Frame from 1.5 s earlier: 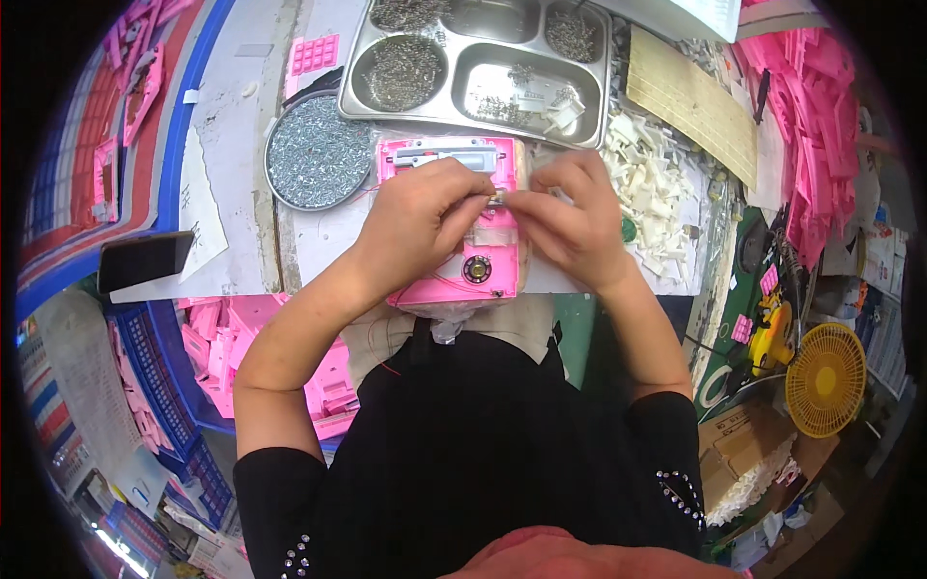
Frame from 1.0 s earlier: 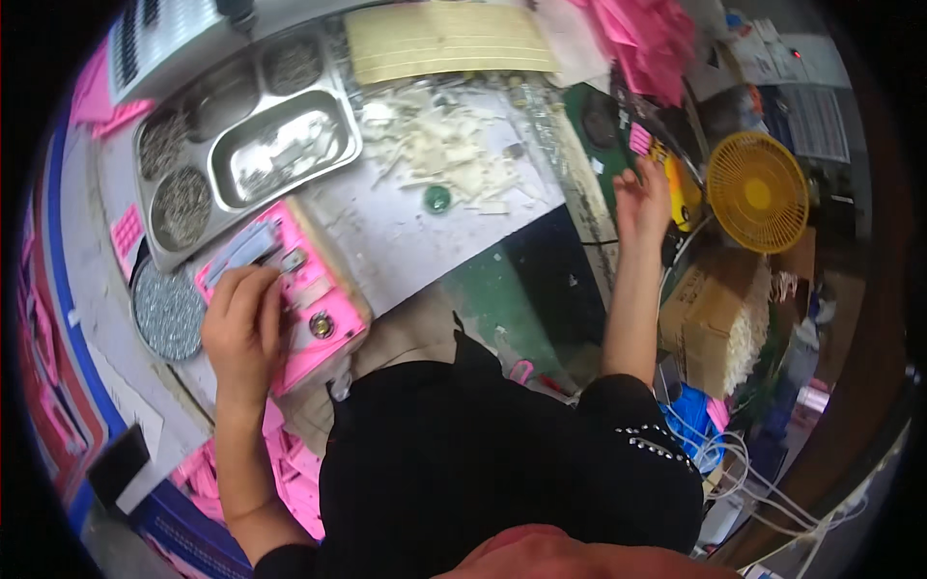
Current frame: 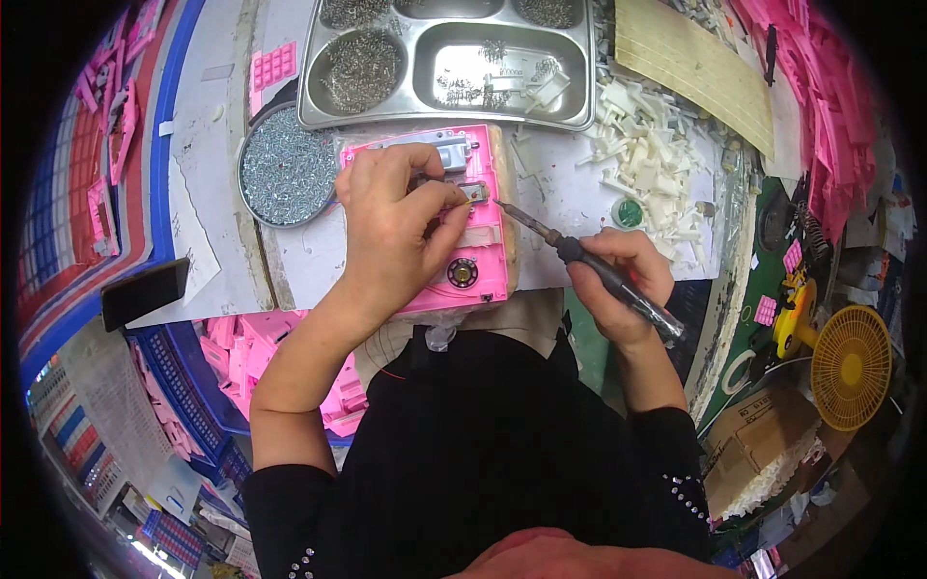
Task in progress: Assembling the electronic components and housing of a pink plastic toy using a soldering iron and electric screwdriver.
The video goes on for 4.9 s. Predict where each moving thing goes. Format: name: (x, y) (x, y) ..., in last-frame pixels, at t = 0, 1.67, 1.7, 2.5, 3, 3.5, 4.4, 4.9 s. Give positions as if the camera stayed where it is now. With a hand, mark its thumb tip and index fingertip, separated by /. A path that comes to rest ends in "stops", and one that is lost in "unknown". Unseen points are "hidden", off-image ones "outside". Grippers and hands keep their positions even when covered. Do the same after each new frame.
black soldering iron: (594, 265) (591, 264) (591, 264) (591, 256) (582, 256) (574, 253) (582, 258) (583, 259)
right hand: (567, 274)/(581, 242) (566, 266)/(584, 244) (565, 266)/(583, 244) (565, 259)/(584, 235) (555, 259)/(574, 232) stops

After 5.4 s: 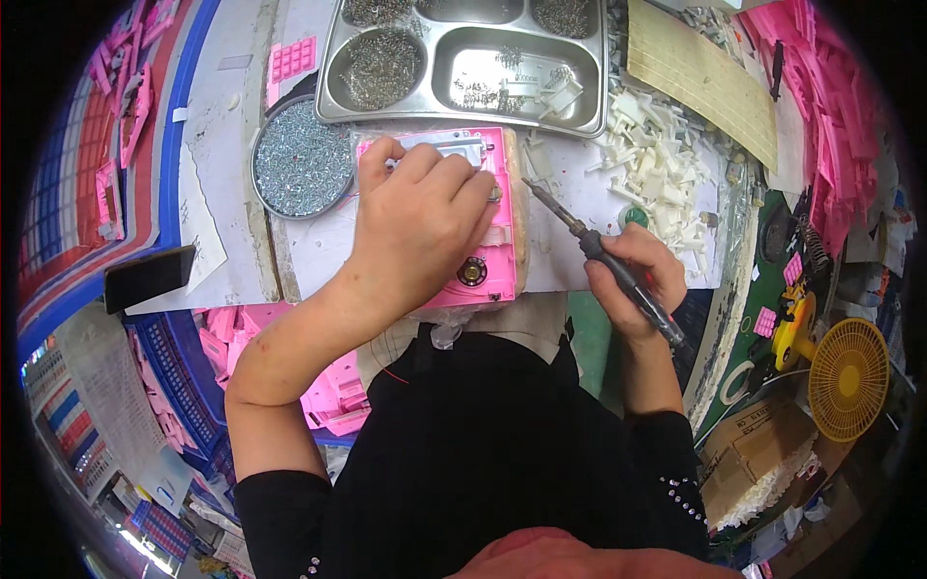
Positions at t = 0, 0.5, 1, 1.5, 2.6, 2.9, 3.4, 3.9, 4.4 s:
black soldering iron: (607, 261) (611, 239) (509, 158) (504, 163) (524, 186) (574, 201) (550, 262) (543, 259) (551, 259)
thin red and blue wires: hidden (401, 182) (447, 166) (440, 168) (442, 175) stops
left hand: (470, 208)/(479, 183) (374, 203)/(366, 193) (434, 178)/(430, 169) (437, 180)/(429, 168) (431, 186)/(421, 182) stops
right hand: (582, 262)/(604, 240) (588, 242)/(617, 212) (463, 171)/(459, 102) (457, 171)/(453, 107) (476, 180)/(470, 124) (530, 211)/(542, 161) (519, 255)/(518, 233) (517, 252)/(512, 231) (527, 254)/(522, 235)

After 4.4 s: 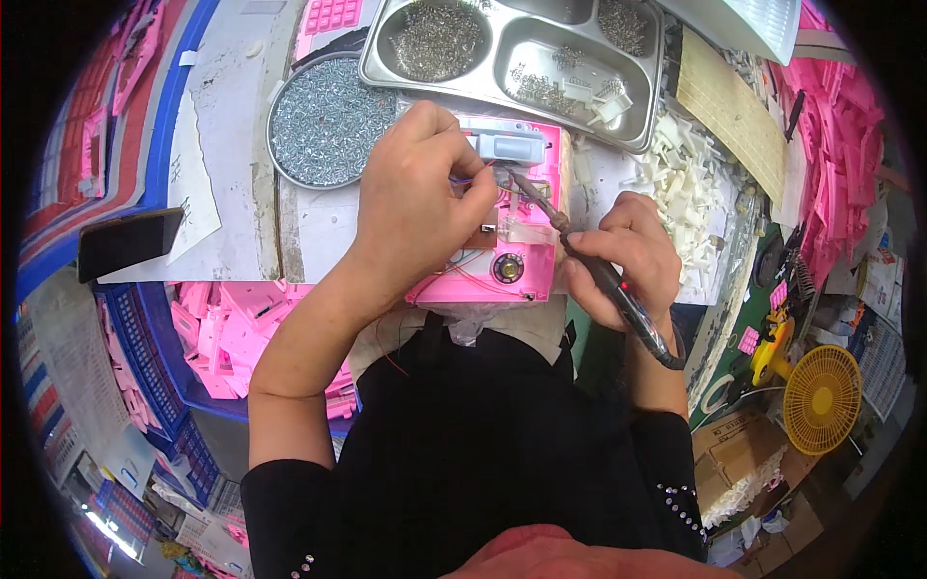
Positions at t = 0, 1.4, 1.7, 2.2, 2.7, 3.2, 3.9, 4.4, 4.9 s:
black soldering iron: (594, 265) (604, 262) (616, 265) (629, 263) (659, 270) (678, 300) (598, 248) (629, 327) (619, 321)
thin red and blue wires: (491, 168) (490, 167) (490, 165) (488, 165) (474, 166) (459, 167) stops
thin white speaker wires: (472, 271) (472, 271) (472, 271) (472, 271) hidden hidden (525, 222) (504, 251) (502, 253)
left hand: (476, 172)/(462, 170) (475, 170)/(461, 168) (475, 168)/(462, 168) (476, 170)/(462, 168) (501, 234)/(503, 151) (512, 233)/(534, 218) (512, 224)/(512, 212) (491, 249)/(495, 238) (493, 248)/(494, 238)
right hand: (565, 257)/(573, 239) (574, 257)/(584, 236) (587, 259)/(598, 238) (597, 255)/(611, 233) (623, 258)/(641, 236) (636, 270)/(665, 248) (537, 225)/(559, 182) (589, 316)/(593, 295) (580, 312)/(583, 290)

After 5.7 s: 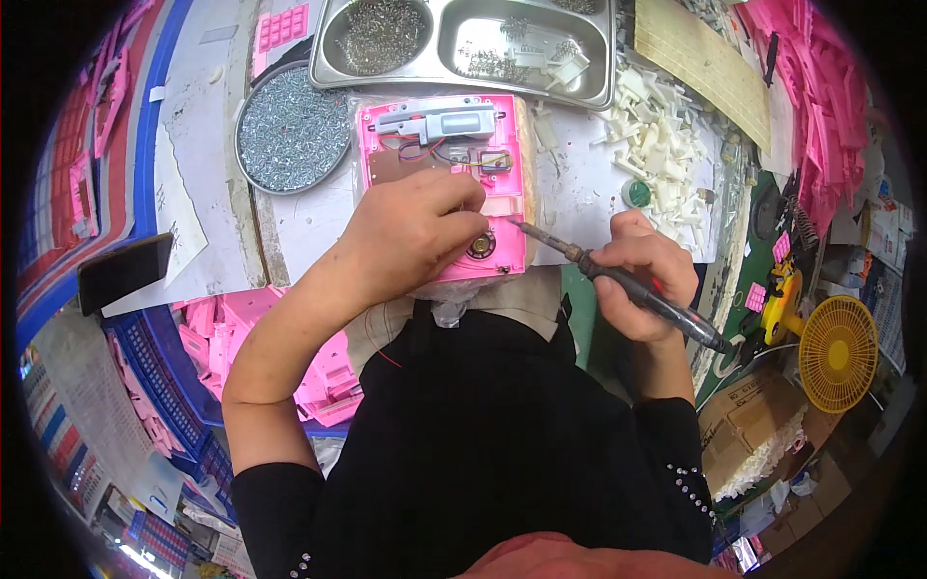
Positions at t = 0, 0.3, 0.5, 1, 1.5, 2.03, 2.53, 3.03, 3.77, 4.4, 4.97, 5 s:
black soldering iron: (620, 279) (603, 286) (603, 284) (616, 281) (811, 333) (799, 251) (791, 228) stops
thin white speaker wires: (485, 229) (488, 233) hidden hidden hidden hidden (450, 240) (451, 237) (451, 256) (453, 255) hidden hidden
left hand: (467, 236)/(478, 225) (458, 242)/(474, 226) (461, 246)/(478, 230) (465, 249)/(479, 236) (451, 243)/(465, 229) (446, 236)/(464, 215) (423, 220)/(429, 204) (425, 224)/(432, 208) (450, 217)/(457, 208) (458, 220)/(471, 205) (431, 242)/(466, 217) (431, 242)/(465, 217)
right hand: (594, 280)/(598, 255) (575, 288)/(573, 263) (572, 286)/(571, 263) (570, 275)/(572, 252) (816, 314)/(818, 317) (801, 263)/(796, 256) (495, 240)/(502, 227) (481, 240)/(489, 225) (486, 253)/(503, 241) (489, 252)/(501, 239) stops

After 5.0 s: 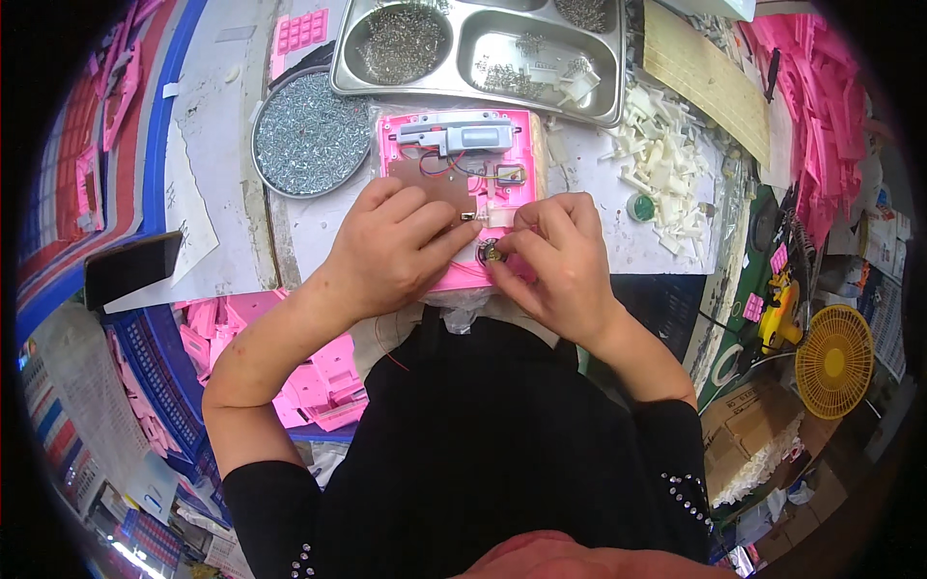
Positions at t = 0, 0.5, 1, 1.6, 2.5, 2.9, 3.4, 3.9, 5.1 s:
left hand: (443, 251)/(478, 228) (468, 218)/(496, 189) (476, 216)/(492, 188) (482, 216)/(499, 186) (491, 206)/(518, 174) (490, 210)/(519, 175) (461, 217)/(485, 188) (460, 223)/(479, 189) (464, 225)/(497, 167)
right hand: (499, 265)/(507, 248) (516, 182)/(540, 179) (516, 180)/(542, 177) (527, 184)/(546, 180) (544, 179)/(549, 175) (530, 189)/(539, 188) (529, 201)/(525, 174) (504, 214)/(513, 168) (822, 197)/(826, 188)

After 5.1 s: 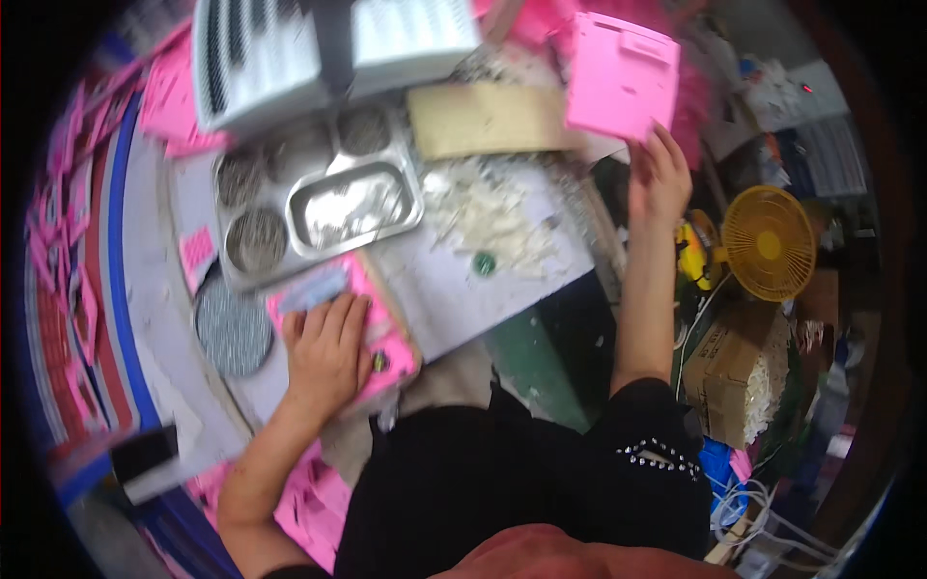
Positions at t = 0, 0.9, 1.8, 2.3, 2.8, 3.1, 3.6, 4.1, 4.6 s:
pink plastic back cover: (623, 80) (361, 323) (349, 331) stops
left hand: (365, 347)/(364, 296) (345, 356)/(289, 300) (337, 374)/(305, 342) (352, 404)/(329, 386) (248, 326)/(243, 326) (237, 321)/(234, 326) (297, 298)/(292, 303) (351, 319)/(332, 296) (372, 351)/(363, 343)
right hand: (653, 138)/(655, 126) (427, 343)/(415, 285) (414, 351)/(383, 302) (348, 395)/(316, 376) (336, 375)/(303, 363) (247, 292)/(245, 286) (252, 246)/(257, 237) (371, 287)/(377, 294) (381, 336)/(380, 337)

